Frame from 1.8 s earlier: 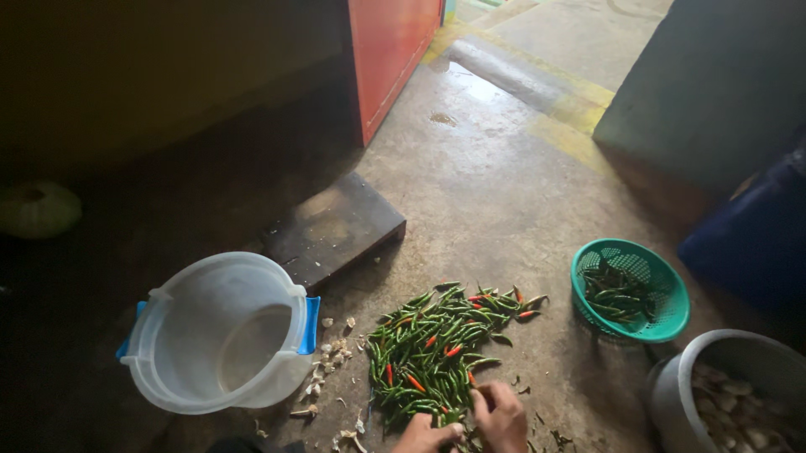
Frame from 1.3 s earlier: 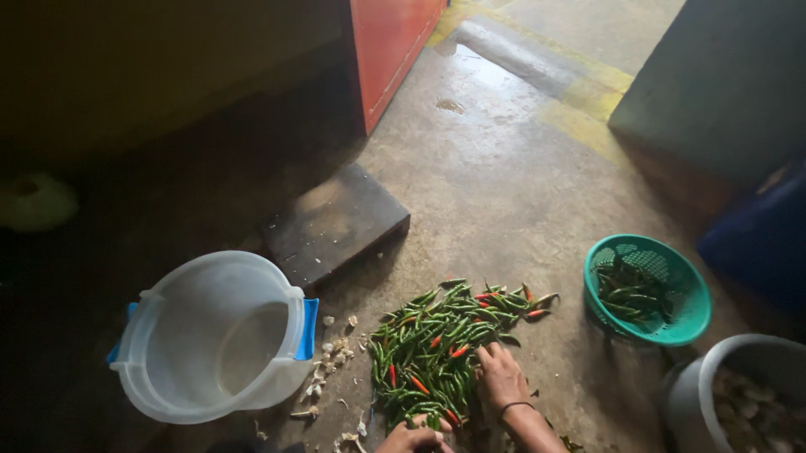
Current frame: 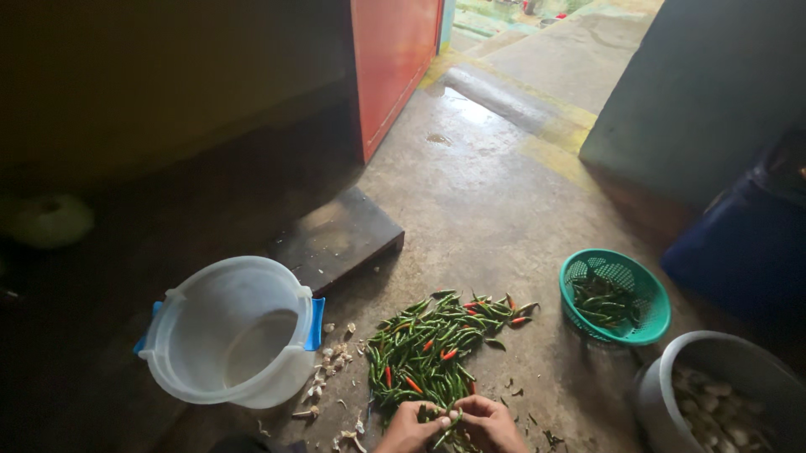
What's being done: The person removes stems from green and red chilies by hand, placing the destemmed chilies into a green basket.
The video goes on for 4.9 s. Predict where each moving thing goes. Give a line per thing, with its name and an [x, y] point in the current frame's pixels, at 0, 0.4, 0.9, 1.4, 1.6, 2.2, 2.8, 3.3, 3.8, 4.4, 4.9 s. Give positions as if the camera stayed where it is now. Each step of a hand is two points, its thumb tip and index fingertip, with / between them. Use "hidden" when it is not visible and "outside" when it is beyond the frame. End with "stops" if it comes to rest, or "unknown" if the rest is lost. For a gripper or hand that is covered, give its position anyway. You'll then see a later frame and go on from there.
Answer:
bunch of green chilies: [432, 416] [431, 412] [433, 409] [424, 404] [428, 404] [422, 405] [424, 409] [423, 413] [462, 400] [505, 396] hidden
green chili: [445, 432] [446, 429] [450, 417] [444, 409] [448, 411] [442, 414] hidden hidden hidden hidden hidden
left hand: [446, 421]/[444, 417] [446, 417]/[449, 416] [445, 406]/[450, 412] [436, 400]/[440, 407] [444, 402]/[447, 407] [437, 402]/[441, 405] [439, 413]/[440, 421] [415, 392]/[431, 390] [466, 379]/[459, 367] [429, 371]/[432, 365] [419, 387]/[423, 386]
right hand: [459, 411]/[455, 405] [460, 404]/[455, 402] [456, 394]/[460, 393] [468, 400]/[463, 393] [464, 402]/[459, 404] [488, 399]/[477, 408] [442, 409]/[439, 408] [435, 413]/[437, 406] [488, 376]/[464, 369] [513, 378]/[505, 374] [599, 342]/[595, 345]

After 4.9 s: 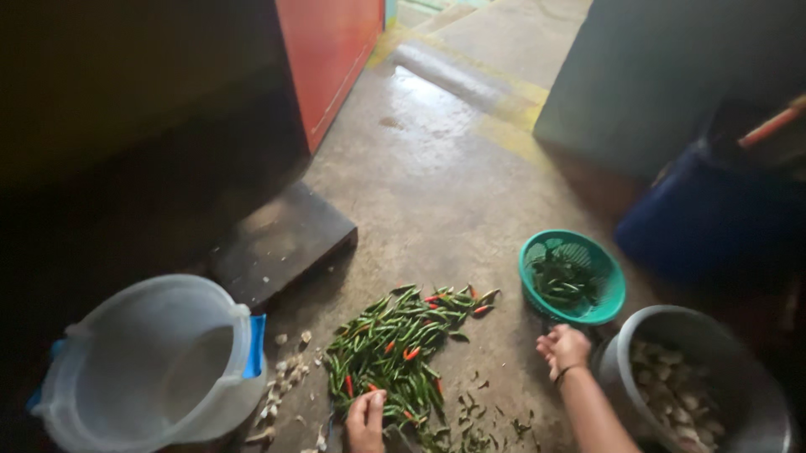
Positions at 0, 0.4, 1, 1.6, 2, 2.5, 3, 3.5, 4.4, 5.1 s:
left hand: [379, 394]/[383, 391] [372, 407]/[374, 404] [379, 416]/[380, 412] [385, 412]/[389, 410] [389, 414]/[391, 413] [398, 418]/[403, 406] [409, 433]/[415, 425] [410, 439]/[420, 420] outside/[429, 425] [384, 418]/[387, 417]
right hand: [558, 324]/[555, 326] [468, 375]/[469, 371] [437, 405]/[446, 395] [440, 371]/[451, 369] [434, 383]/[443, 381] [402, 421]/[404, 412] [413, 427]/[412, 422] [433, 426]/[420, 429] [428, 445]/[430, 452] [439, 413]/[448, 411]

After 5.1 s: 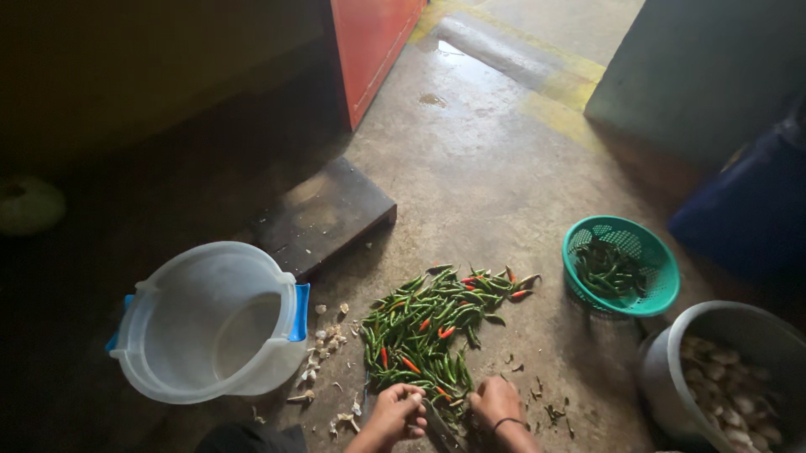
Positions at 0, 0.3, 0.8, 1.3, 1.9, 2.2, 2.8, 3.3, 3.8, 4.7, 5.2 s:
handful of green and red chilies: hidden hidden hidden hidden [403, 407] [394, 404] [419, 410] [427, 403] [408, 397] [410, 394] [409, 390]
left hand: [420, 395]/[422, 394] [424, 392]/[425, 393] [452, 395]/[451, 389] [430, 389]/[433, 391] [408, 399]/[412, 399] [406, 402]/[405, 400] [438, 410]/[435, 407] [435, 409]/[438, 399] [419, 401]/[421, 395] [425, 396]/[424, 392] [421, 392]/[422, 388]
right hand: [474, 397]/[482, 396] [485, 387]/[488, 384] [456, 395]/[461, 387] [446, 405]/[444, 393] [474, 387]/[477, 384] [441, 409]/[435, 397] [444, 400]/[444, 399] [450, 400]/[451, 401] [485, 366]/[489, 360] [470, 372]/[477, 366] [457, 369]/[458, 368]

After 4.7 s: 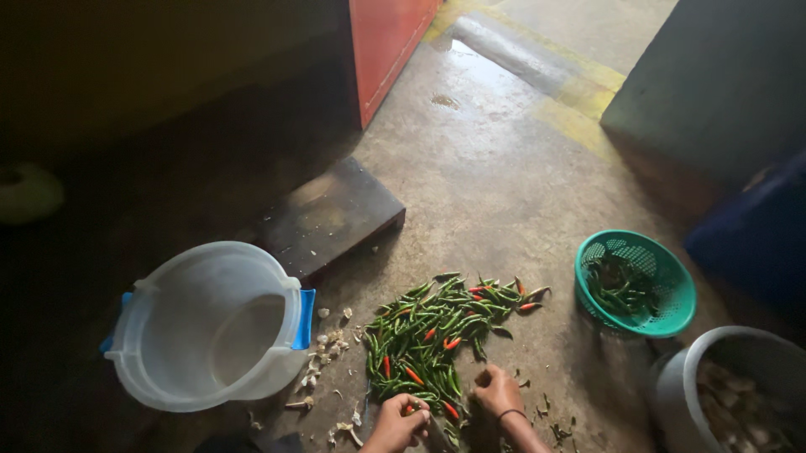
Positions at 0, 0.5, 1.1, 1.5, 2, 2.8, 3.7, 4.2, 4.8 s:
handful of green and red chilies: [411, 410] [410, 407] [430, 414] [442, 421] [445, 422] [435, 427] [448, 422] [446, 400] [429, 430]
left hand: [427, 413]/[426, 409] [423, 410]/[424, 405] [438, 410]/[440, 408] [450, 417]/[455, 414] [457, 424]/[459, 424] [438, 426]/[446, 411] [463, 421]/[464, 426] [469, 398]/[467, 392] [433, 401]/[435, 420]
right hand: [474, 390]/[481, 382] [461, 386]/[462, 385] [459, 415]/[454, 406] [469, 415]/[459, 415] [468, 413]/[462, 408] [521, 413]/[515, 396] [481, 428]/[484, 420] [468, 396]/[468, 406] [478, 424]/[481, 419]

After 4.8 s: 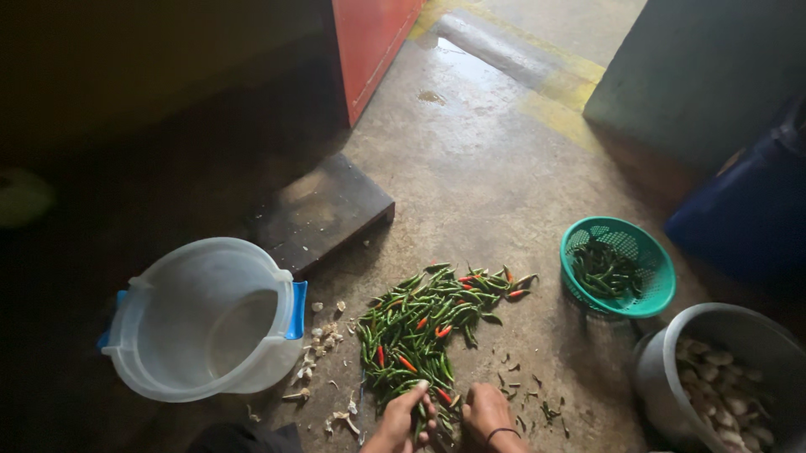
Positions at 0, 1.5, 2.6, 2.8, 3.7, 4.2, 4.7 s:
handful of green and red chilies: [419, 410] [432, 401] [372, 406] [357, 389] [366, 391] [427, 393] [432, 393]
left hand: [423, 382]/[425, 400] [450, 400]/[451, 407] [384, 388]/[388, 391] [361, 371]/[367, 368] [372, 364]/[382, 369] [450, 396]/[451, 394] [454, 395]/[454, 393]
right hand: [468, 405]/[471, 400] [452, 391]/[454, 396] [471, 389]/[472, 380] [425, 368]/[424, 363] [440, 358]/[435, 353] [465, 392]/[460, 390] [479, 385]/[472, 387]

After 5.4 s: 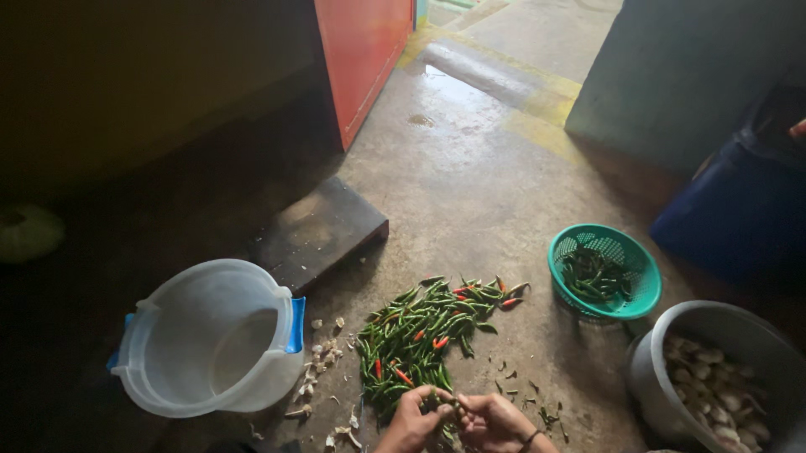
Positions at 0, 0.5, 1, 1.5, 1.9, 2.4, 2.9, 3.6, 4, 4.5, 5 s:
handful of green and red chilies: [432, 403] [405, 405] [387, 400] [389, 388] [430, 417] [399, 409] [386, 386] [434, 418] [426, 415] [397, 395] [407, 400]
red chili: hidden hidden hidden [442, 381] [425, 382] [403, 383] [385, 374] [439, 406] [430, 403] [401, 383] [414, 392]
left hand: [449, 407]/[451, 400] [415, 391]/[419, 389] [398, 381]/[398, 392] [409, 382]/[412, 382] [447, 416]/[443, 411] [403, 387]/[411, 398] [401, 370]/[404, 388] [442, 421]/[441, 408] [433, 414]/[430, 411] [411, 392]/[413, 396] [426, 396]/[430, 394]
right hand: [462, 398]/[455, 403] [500, 396]/[507, 379] [438, 342]/[425, 328] [441, 369]/[441, 368] [443, 399]/[450, 395] [449, 366]/[450, 368] [446, 362]/[450, 366] [448, 399]/[445, 403] [468, 397]/[474, 401] [442, 379]/[452, 374] [436, 404]/[437, 404]

